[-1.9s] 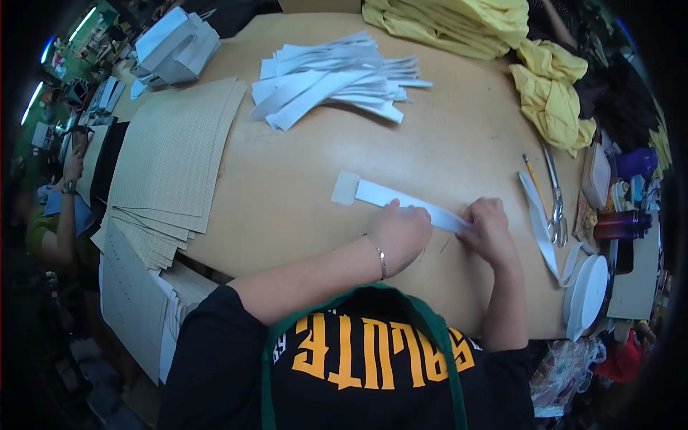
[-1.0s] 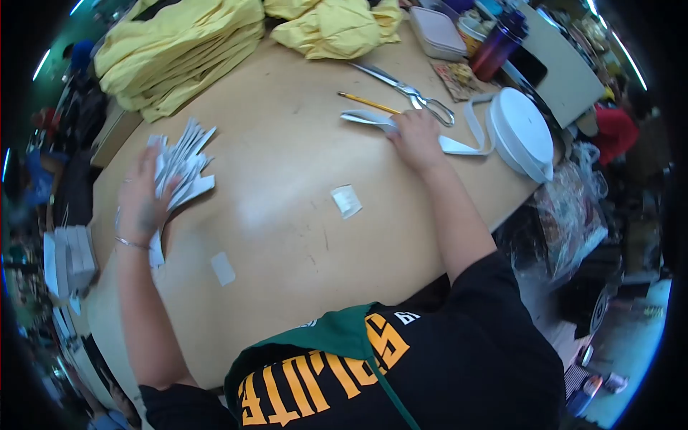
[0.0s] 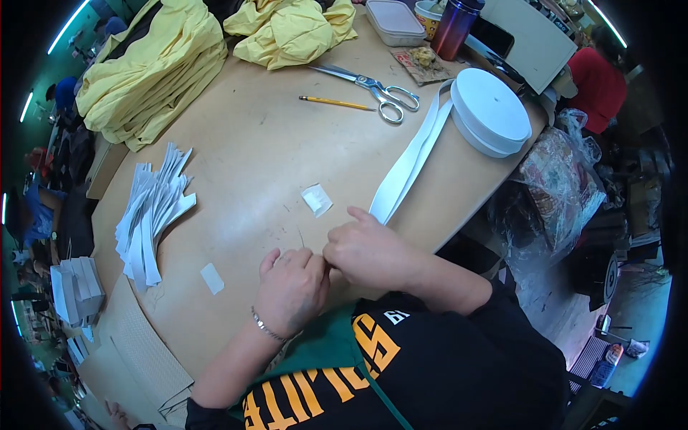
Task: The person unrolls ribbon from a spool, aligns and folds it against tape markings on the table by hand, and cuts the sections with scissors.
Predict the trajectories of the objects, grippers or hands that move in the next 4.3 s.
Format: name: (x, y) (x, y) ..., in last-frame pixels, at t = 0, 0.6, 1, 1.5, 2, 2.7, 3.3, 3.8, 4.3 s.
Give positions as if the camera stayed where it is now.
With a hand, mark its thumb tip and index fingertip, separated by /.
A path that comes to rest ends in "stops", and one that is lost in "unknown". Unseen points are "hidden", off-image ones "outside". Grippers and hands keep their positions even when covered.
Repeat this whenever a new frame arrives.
long doubled white ribbon: (396, 183) (360, 197) (329, 213) (303, 230) (303, 225) (310, 226) (312, 224) (311, 215) (312, 205)
white ribbon roll: (490, 111) (503, 117) stops
left hand: (318, 272)/(318, 268) (257, 301)/(254, 300) (258, 284)/(254, 284) (223, 274)/(225, 270) (215, 268)/(230, 273) (232, 279)/(232, 262) (224, 272)/(238, 269) (205, 279)/(221, 279) (206, 271)/(220, 271)
right hand: (339, 261)/(345, 262) (494, 155)/(498, 129) (392, 171)/(388, 135) (267, 254)/(272, 249) (265, 253)/(271, 243) (226, 257)/(236, 255) (227, 265)/(237, 259) (304, 225)/(315, 212) (310, 208)/(317, 199)

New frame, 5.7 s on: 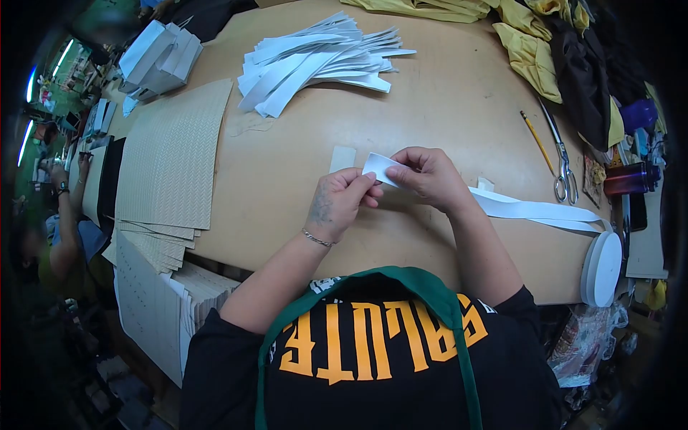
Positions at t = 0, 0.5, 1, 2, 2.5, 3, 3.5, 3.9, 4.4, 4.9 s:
long doubled white ribbon: (486, 202) (473, 196) (510, 205) (482, 211) (476, 204) (466, 202) (466, 193) stops
left hand: (371, 174)/(379, 185) (345, 183)/(342, 192) (381, 169)/(381, 174) (345, 184)/(346, 185) (360, 167)/(359, 166) (339, 179)/(333, 171) (353, 177)/(346, 173) (354, 179)/(348, 175) (353, 177)/(347, 175) (349, 176)/(341, 170)
right hand: (388, 172)/(389, 170) (376, 175)/(378, 171) (409, 197)/(412, 168) (591, 297)/(610, 280) (370, 177)/(376, 171) (375, 168)/(373, 162) (378, 167)/(366, 160) stops

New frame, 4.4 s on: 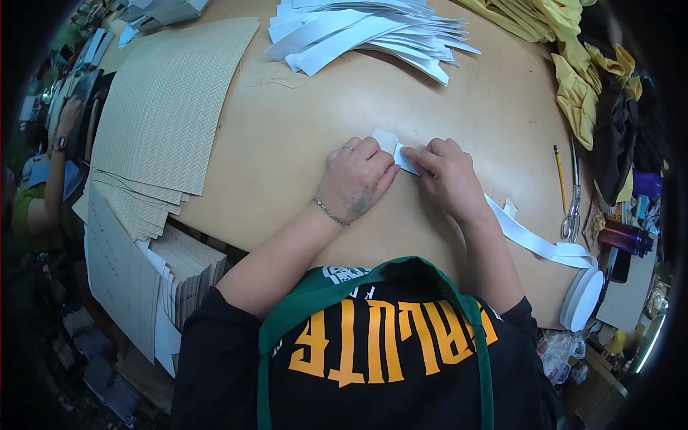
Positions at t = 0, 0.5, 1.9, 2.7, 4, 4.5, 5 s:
long doubled white ribbon: (505, 223) (503, 218) (505, 219) (512, 216) (514, 220) (511, 214) (502, 205)
left hand: (391, 168)/(386, 165) (387, 167)/(381, 159) (390, 175)/(400, 161) (386, 179)/(402, 161) (397, 180)/(399, 166) (394, 178)/(400, 162) (378, 180)/(395, 161)
right hand: (420, 165)/(408, 155) (423, 169)/(408, 154) (414, 168)/(414, 150) (506, 213)/(511, 208) (496, 245)/(501, 221) (499, 240)/(501, 219) (502, 237)/(502, 217)

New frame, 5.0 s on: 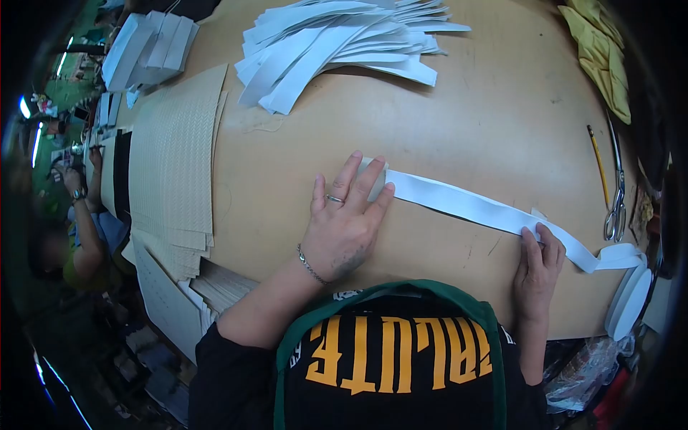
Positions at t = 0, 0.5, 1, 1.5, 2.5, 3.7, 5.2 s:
long doubled white ribbon: (521, 223) (525, 223) (525, 220) (525, 218) (541, 230) (547, 238) (546, 237)
large silver scissors: (619, 185) (619, 185) (619, 185) (619, 185) (619, 185) (618, 189) (505, 334)
left hand: (368, 216)/(385, 191) (370, 214)/(389, 188) (370, 220)/(384, 192) (365, 220)/(382, 191) (430, 233)/(468, 209) (436, 252)/(489, 214) (439, 243)/(491, 213)
right hand: (529, 253)/(527, 231) (528, 251)/(530, 232) (526, 248)/(526, 229) (526, 246)/(524, 225) (527, 256)/(530, 235) (612, 214)/(616, 211) (481, 373)/(472, 370)

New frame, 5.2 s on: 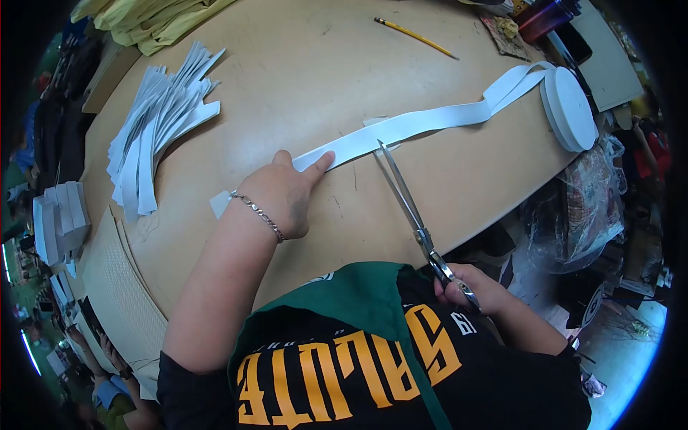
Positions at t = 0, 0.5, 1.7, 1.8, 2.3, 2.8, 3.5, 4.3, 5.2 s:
long doubled white ribbon: (392, 130) (387, 130) (380, 130) (380, 130) (455, 92) (455, 92) (455, 92) (455, 92) (471, 88)
large silver scissors: (424, 239) (410, 218) (404, 214) (405, 215) (422, 208) (416, 198) (442, 168) (457, 28) (457, 28)
right hand: (440, 291)/(441, 294) (422, 267)/(428, 276) (399, 260)/(417, 275) (399, 260)/(417, 274) (467, 260)/(438, 269) (434, 249)/(443, 255) (466, 210)/(450, 222) (371, 172)/(363, 147) (399, 72)/(385, 61)

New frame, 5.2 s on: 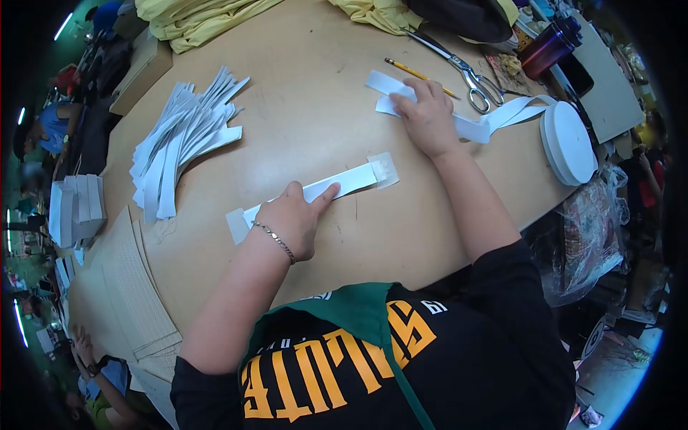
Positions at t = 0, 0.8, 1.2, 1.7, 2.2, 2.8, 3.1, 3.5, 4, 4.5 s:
long doubled white ribbon: (468, 128) (453, 128) stops
cut white ribbon strip: (314, 192) (315, 192) (309, 195) (301, 198) (299, 198) (305, 199) (308, 197) (306, 197) (306, 198) (298, 199)
left hand: (300, 242)/(331, 188) (301, 243)/(331, 188) (304, 239)/(332, 188) (323, 246)/(328, 190) (319, 246)/(320, 195) (309, 239)/(319, 196) (309, 239)/(320, 195) (310, 235)/(311, 195) (301, 248)/(294, 213) (302, 250)/(294, 214)
right hand: (403, 113)/(391, 102) (372, 204)/(370, 176) (372, 193)/(368, 170) (359, 187)/(347, 176) (359, 186)/(349, 176) (396, 164)/(393, 145) (371, 194)/(364, 179) (372, 187)/(362, 174) (371, 187)/(361, 176) (352, 193)/(341, 174)

